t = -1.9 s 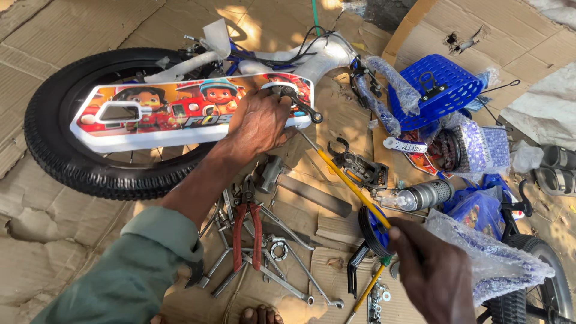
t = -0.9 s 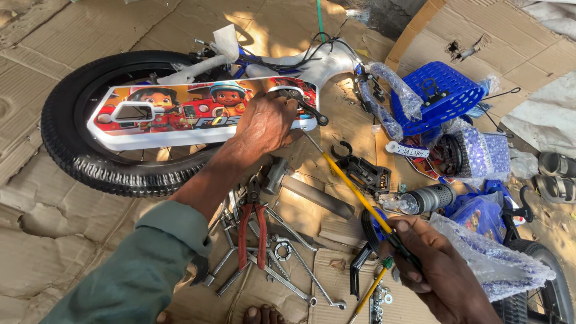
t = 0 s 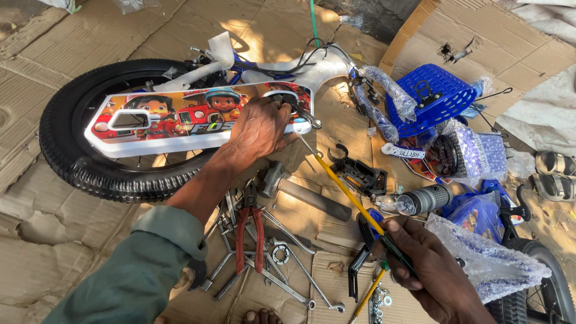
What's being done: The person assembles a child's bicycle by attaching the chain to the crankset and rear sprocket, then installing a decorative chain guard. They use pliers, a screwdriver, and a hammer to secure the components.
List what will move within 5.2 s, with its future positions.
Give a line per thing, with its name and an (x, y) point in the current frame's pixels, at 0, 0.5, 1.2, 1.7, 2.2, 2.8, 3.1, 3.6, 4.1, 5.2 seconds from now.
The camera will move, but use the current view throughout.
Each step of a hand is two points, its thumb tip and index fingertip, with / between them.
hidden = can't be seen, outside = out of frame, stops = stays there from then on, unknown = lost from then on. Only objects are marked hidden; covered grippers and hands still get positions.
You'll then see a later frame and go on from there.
yellow screwdriver with green handle: (360, 207) (343, 197) (314, 235) stops
white cartoon-printed chain guard: (201, 117) (202, 113) (219, 109) (225, 107) (221, 106) (223, 109) (221, 109) (220, 106) (216, 116) (224, 124)
blue child's bicycle in white wrap: (212, 85) (212, 85) (210, 79) (218, 77) (215, 73) (217, 76) (218, 78) (221, 76) (225, 76) (255, 61)
left hand: (296, 137)/(279, 115) (291, 127)/(280, 106) (116, 75)/(114, 74) (141, 79)/(137, 88) (139, 79)/(127, 93) (145, 73)/(140, 98) (147, 76)/(142, 98) (151, 80)/(145, 101) (163, 88)/(145, 107) (165, 118)/(154, 95)
right hand: (387, 226)/(379, 228) (374, 245)/(375, 236) (325, 164)/(326, 159) (322, 127)/(314, 126) (324, 97)/(313, 106) (318, 94)/(307, 105) (316, 97)/(306, 106) (327, 102)/(311, 107) (309, 98)/(297, 101) (324, 124)/(325, 94)

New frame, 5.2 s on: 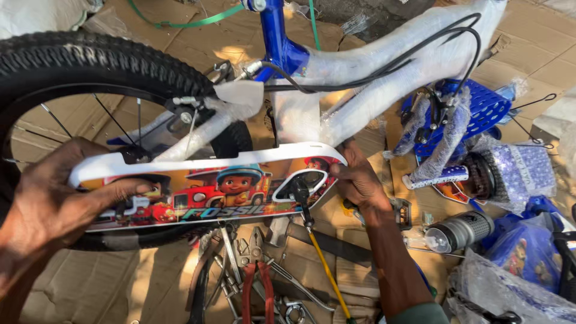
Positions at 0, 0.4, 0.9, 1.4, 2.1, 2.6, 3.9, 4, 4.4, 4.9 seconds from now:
white cartoon-printed chain guard: (209, 189) (224, 173) (218, 164) (216, 163) (211, 170) (207, 173) (211, 170) (213, 168) (215, 168) (213, 176)
blue child's bicycle in white wrap: (239, 110) (259, 118) (267, 97) (262, 96) (256, 111) (251, 107) (254, 111) (257, 108) (261, 111) (263, 118)
steel hammer with dark handle: (320, 243) (320, 243) (320, 243) (320, 243) (320, 243) (326, 255) (280, 186) (307, 187) (303, 192) (302, 187)
left hand: (137, 195)/(122, 170) (149, 180)/(131, 158) (216, 178)/(167, 139) (235, 170)/(193, 93) (216, 175)/(231, 164) (215, 177)/(226, 170) (218, 180)/(228, 169) (219, 180)/(228, 169) (222, 182)/(230, 167) (225, 179)/(216, 166)
right hand: (328, 172)/(327, 131) (333, 169)/(336, 128) (328, 159)/(334, 116) (325, 182)/(331, 168) (325, 242)/(338, 213) (328, 281)/(341, 271) (283, 224)/(290, 182) (294, 219)/(301, 182) (294, 218)/(294, 185) (302, 212)/(302, 185)

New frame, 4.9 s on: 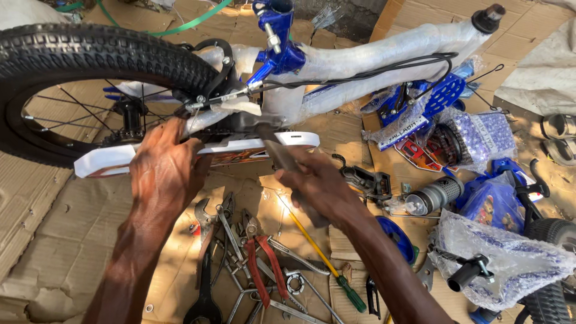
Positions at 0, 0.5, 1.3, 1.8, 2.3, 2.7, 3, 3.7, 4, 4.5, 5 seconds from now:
white cartoon-printed chain guard: (198, 154) (199, 160) (193, 169) (199, 160) (190, 161) (191, 154) (188, 152) (186, 154) (184, 152) (189, 148) (186, 153)
blue child's bicycle in white wrap: (238, 97) (239, 91) (238, 94) (239, 89) (236, 89) (237, 90) (235, 89) (233, 92) (229, 90) (228, 83) (236, 92)
steel hammer with dark handle: (282, 160) (287, 154) (282, 164) (288, 155) (330, 162) (335, 146) (331, 146) (331, 199) (317, 227) stops
left hand: (209, 156)/(200, 145) (217, 166)/(203, 150) (225, 180)/(204, 149) (224, 168)/(199, 151) (211, 158)/(192, 154) (195, 152)/(193, 146) (194, 151)/(194, 148) (201, 144)/(192, 138) (195, 141)/(190, 141) (182, 140)/(191, 125) (197, 146)/(205, 131)
right hand: (281, 175)/(281, 155) (280, 173)/(283, 155) (278, 179)/(281, 169) (288, 170)/(289, 164) (319, 181)/(329, 155) (329, 167)/(344, 131) (325, 167)/(340, 130) (323, 210)/(335, 184) (300, 174)/(316, 144) (281, 143)/(286, 113) (290, 141)/(296, 119)

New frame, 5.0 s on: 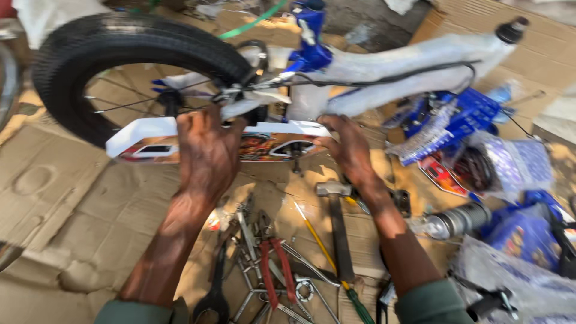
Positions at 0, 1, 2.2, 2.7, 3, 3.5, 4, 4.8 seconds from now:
white cartoon-printed chain guard: (220, 142) (222, 136) (230, 142) (225, 138) (225, 142) (234, 135) (231, 134) (232, 139)
left hand: (231, 136)/(239, 123) (225, 128)/(236, 114) (127, 129)/(131, 130) (135, 116)/(135, 115) (129, 124)/(134, 127) (145, 107)/(139, 108) (140, 104)/(142, 108) (129, 117)/(127, 117)
right hand: (315, 140)/(323, 120) (312, 105)/(351, 35) (310, 89)/(340, 42) (312, 91)/(342, 44) (310, 87)/(337, 44) (314, 91)/(338, 46) (313, 87)/(339, 47) (309, 88)/(341, 41)

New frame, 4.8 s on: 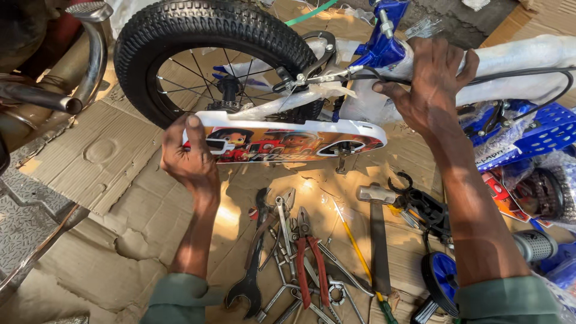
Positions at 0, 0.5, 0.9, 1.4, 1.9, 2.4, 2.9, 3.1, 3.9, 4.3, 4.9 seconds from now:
white cartoon-printed chain guard: (284, 140) (284, 138) (282, 140) (283, 142) (280, 138) (272, 140) (277, 134) (276, 137) (276, 144) stops
blue child's bicycle in white wrap: (331, 83) (326, 91) (322, 94) (327, 92) (327, 93) (324, 100) stops
left hand: (193, 112)/(190, 111) (197, 109)/(198, 109) (193, 120)/(187, 106) (358, 149)/(363, 132) (359, 137)/(362, 124) (352, 138)/(352, 122) (357, 135)/(353, 119) (357, 139)/(359, 124) (357, 141)/(360, 121) stops
right hand: (367, 93)/(410, 45) (368, 95)/(405, 51) (370, 98)/(413, 49) (369, 96)/(413, 50) (371, 97)/(416, 51) (385, 175)/(381, 172) (324, 250)/(336, 238) (340, 234)/(345, 231) (334, 212)/(333, 209) (386, 148)/(385, 142) (375, 131)/(374, 126)

